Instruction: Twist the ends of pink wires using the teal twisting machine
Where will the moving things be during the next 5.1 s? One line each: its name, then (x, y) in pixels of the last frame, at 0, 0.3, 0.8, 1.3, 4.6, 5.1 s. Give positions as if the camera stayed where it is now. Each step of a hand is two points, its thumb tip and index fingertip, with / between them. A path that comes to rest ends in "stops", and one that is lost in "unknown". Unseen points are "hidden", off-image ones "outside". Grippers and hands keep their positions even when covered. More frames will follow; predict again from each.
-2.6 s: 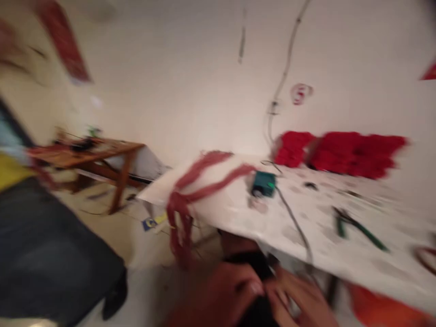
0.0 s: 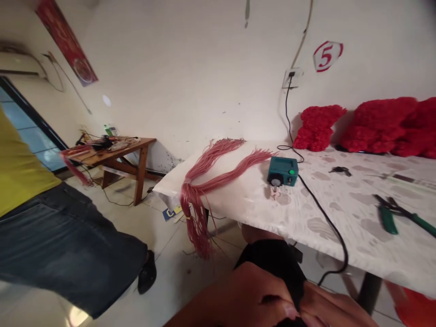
single pink wire: hidden hidden (291, 290) (290, 286) (276, 293) (281, 276)
left hand: (292, 314)/outside (294, 317)/(297, 320) (279, 283)/(274, 297) (278, 280)/(274, 295) (273, 291)/(270, 301) (268, 271)/(268, 284)

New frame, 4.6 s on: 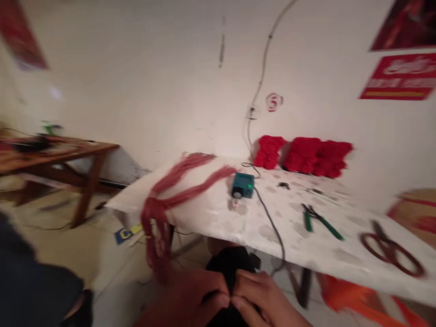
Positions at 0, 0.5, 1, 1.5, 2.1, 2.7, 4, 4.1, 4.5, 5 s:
single pink wire: (230, 298) (236, 282) (235, 214) (215, 197) (220, 199) stops
left hand: (228, 296)/(225, 308) (227, 280)/(227, 294) (233, 211)/(228, 220) (230, 184)/(226, 189) (233, 188)/(229, 193) (235, 187)/(230, 191) stops
right hand: (235, 300)/(240, 310) (241, 279)/(247, 291) (251, 209)/(247, 212) (252, 184)/(252, 183) stops

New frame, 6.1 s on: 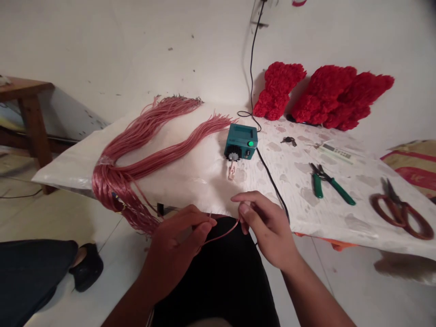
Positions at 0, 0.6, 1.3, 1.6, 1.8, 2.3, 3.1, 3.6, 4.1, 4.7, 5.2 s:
single pink wire: (219, 236) outside outside outside outside (208, 322) (203, 320) (211, 322) (214, 273) (197, 168) (204, 169)
left hand: (208, 223)/(216, 228) (193, 296)/(193, 325) outside (207, 306)/(213, 285) (206, 305)/(227, 304) (212, 319)/(210, 322) outside (210, 321)/outside (213, 276)/(210, 292) (208, 124)/(206, 133) (222, 145)/(221, 153)
right hand: (241, 205)/(232, 204) (208, 311)/(195, 300) outside (215, 310)/(218, 322) (213, 299)/(220, 312) (210, 306)/(215, 317) (214, 322)/outside (215, 310)/(214, 326) (219, 269)/(219, 281) (258, 139)/(254, 141) (252, 140)/(250, 139)

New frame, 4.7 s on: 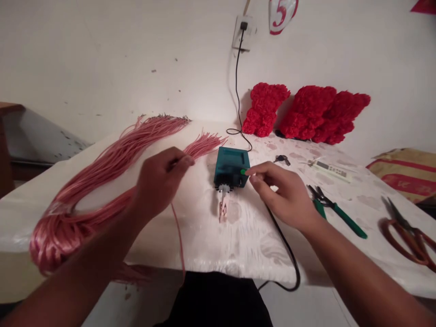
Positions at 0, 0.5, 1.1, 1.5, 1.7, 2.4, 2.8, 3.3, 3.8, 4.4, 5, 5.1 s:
single pink wire: (177, 223) (189, 210) (188, 212) (190, 225) (200, 222) (210, 232) (211, 232) (211, 231) (212, 231) (213, 229) (211, 235) (211, 236)
left hand: (190, 162)/(188, 171) (211, 176)/(210, 184) (208, 174)/(205, 184) (199, 198)/(202, 207) (206, 223)/(210, 228) (219, 230)/(223, 234) (220, 229)/(222, 237) (221, 229)/(221, 239) (220, 227)/(221, 239) (221, 227)/(221, 240) (218, 233)/(220, 245) (216, 236)/(219, 246)
right hand: (253, 178)/(247, 178) (244, 169)/(242, 166) (231, 203)/(226, 202) (231, 206)/(224, 201) (230, 205)/(223, 200) (228, 202)/(225, 201) (229, 201)/(227, 203) (229, 200)/(224, 200) (229, 200)/(227, 202) (248, 175)/(244, 166) (244, 172)/(243, 166) (245, 172)/(244, 166)

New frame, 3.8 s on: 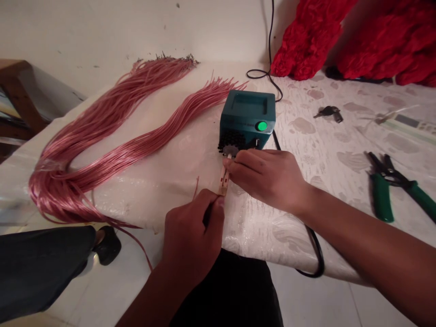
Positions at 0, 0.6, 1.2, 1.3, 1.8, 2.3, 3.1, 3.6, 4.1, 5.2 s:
single pink wire: (206, 203) (208, 200) (204, 208) (203, 210) (181, 224) (176, 276) hidden hidden hidden hidden
left hand: (216, 200)/(217, 214) (217, 200)/(217, 214) (213, 208)/(215, 220) (209, 211)/(213, 222) (171, 233)/(190, 241) (138, 297)/outside unknown
right hand: (232, 166)/(229, 168) (268, 129)/(263, 114) (262, 125)/(262, 117) (263, 126)/(262, 117) (277, 142)/(269, 158) (196, 270)/(184, 261) outside unknown

